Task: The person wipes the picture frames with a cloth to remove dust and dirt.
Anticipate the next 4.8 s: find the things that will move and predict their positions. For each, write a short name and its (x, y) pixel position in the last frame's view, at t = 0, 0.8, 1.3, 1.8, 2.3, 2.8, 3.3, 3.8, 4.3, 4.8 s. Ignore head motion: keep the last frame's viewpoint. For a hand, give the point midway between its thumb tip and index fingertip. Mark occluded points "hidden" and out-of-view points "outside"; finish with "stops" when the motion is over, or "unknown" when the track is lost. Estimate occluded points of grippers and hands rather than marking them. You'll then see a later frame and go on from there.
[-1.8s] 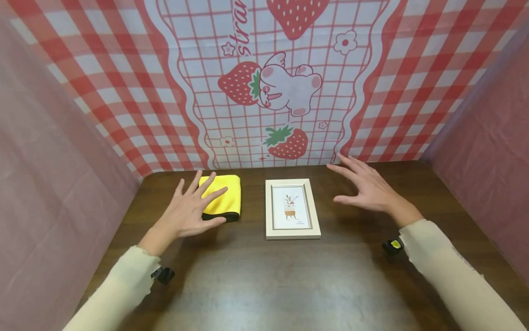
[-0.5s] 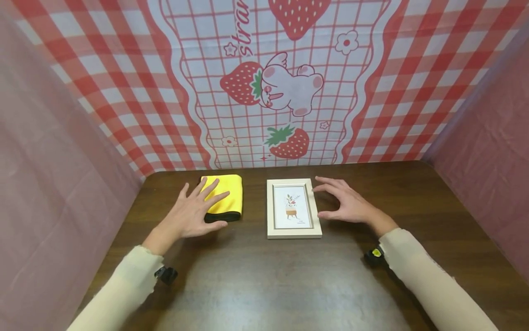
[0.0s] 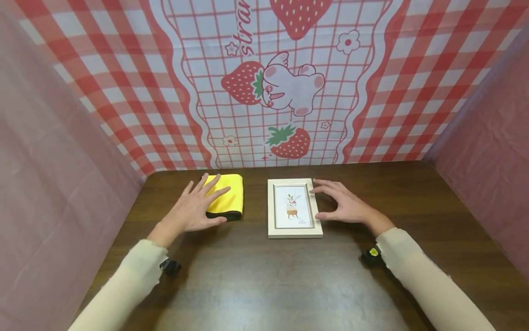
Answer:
yellow cloth with black trim: (224, 197) (224, 197) (224, 197) (224, 197) (223, 195) (224, 192) (225, 192) (224, 189) (223, 187) (222, 185)
left hand: (233, 202) (237, 206) (236, 205) (235, 208) (232, 205) (232, 202) (231, 202) (229, 197) (227, 191) (225, 185)

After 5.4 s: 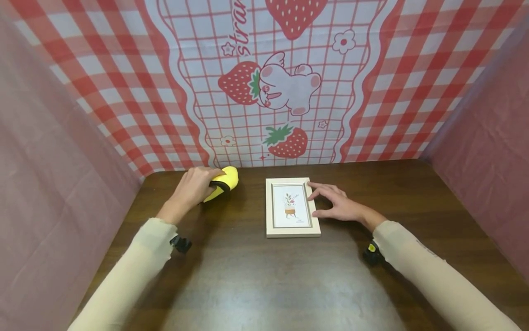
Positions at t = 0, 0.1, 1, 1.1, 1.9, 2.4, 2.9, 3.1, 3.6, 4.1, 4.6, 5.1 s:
yellow cloth with black trim: (221, 182) (221, 181) (239, 179) (242, 179) (255, 182) (259, 184) (258, 185) (258, 185) (257, 191) (258, 198) (258, 209) (258, 212)
left hand: (226, 179) (227, 178) (244, 176) (246, 176) (258, 180) (265, 191) (267, 194) (267, 194) (267, 200) (268, 209) (267, 221) (268, 223)

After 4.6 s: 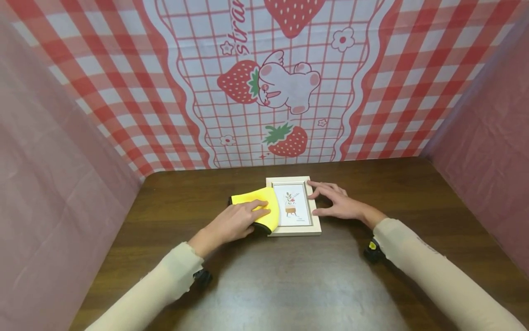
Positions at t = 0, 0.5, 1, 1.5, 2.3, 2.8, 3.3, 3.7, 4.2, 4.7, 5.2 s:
yellow cloth with black trim: (258, 208) (258, 211) (259, 207) (259, 198) (259, 186) (259, 185) (258, 187) (258, 194) (258, 204) (258, 215) (258, 222)
left hand: (268, 220) (269, 222) (269, 217) (268, 207) (269, 194) (268, 191) (270, 195) (270, 203) (269, 214) (270, 226) (269, 232)

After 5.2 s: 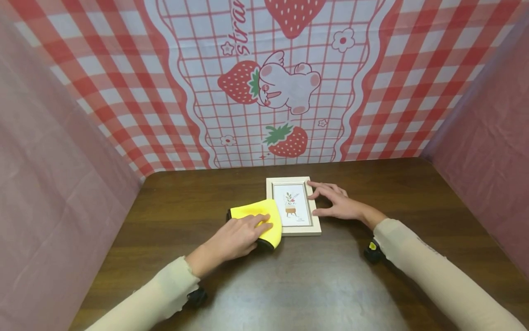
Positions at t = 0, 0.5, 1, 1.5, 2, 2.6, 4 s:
yellow cloth with black trim: (258, 222) (259, 220) (259, 211) (259, 200) (260, 190) (260, 187) (251, 186)
left hand: (269, 232) (269, 230) (271, 220) (271, 206) (271, 197) (271, 193) (256, 177)

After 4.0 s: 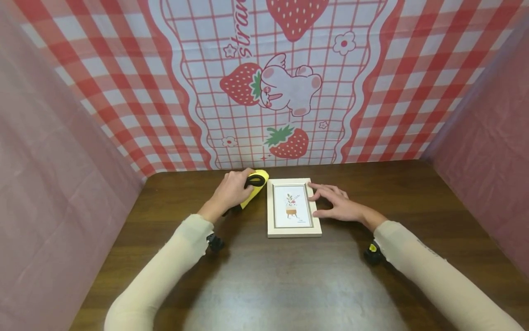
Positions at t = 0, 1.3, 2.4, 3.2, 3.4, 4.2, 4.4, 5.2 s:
yellow cloth with black trim: (252, 187) (257, 191) (257, 192) (257, 200) (257, 203) (256, 216) (257, 220) (257, 221)
left hand: (257, 178) (262, 179) (263, 181) (263, 188) (263, 190) (263, 206) stops

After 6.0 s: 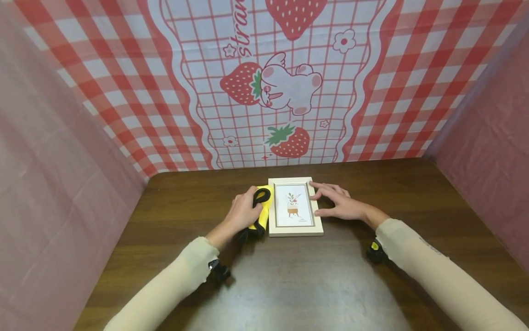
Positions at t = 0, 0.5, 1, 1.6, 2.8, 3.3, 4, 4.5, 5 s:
yellow cloth with black trim: (259, 210) (259, 200) (260, 194) (260, 194) (260, 209) (259, 219) (259, 223) (260, 215) (260, 202)
left hand: (265, 195) (265, 187) (266, 183) (266, 182) (266, 198) (266, 208) (266, 212) (265, 201) (266, 190)

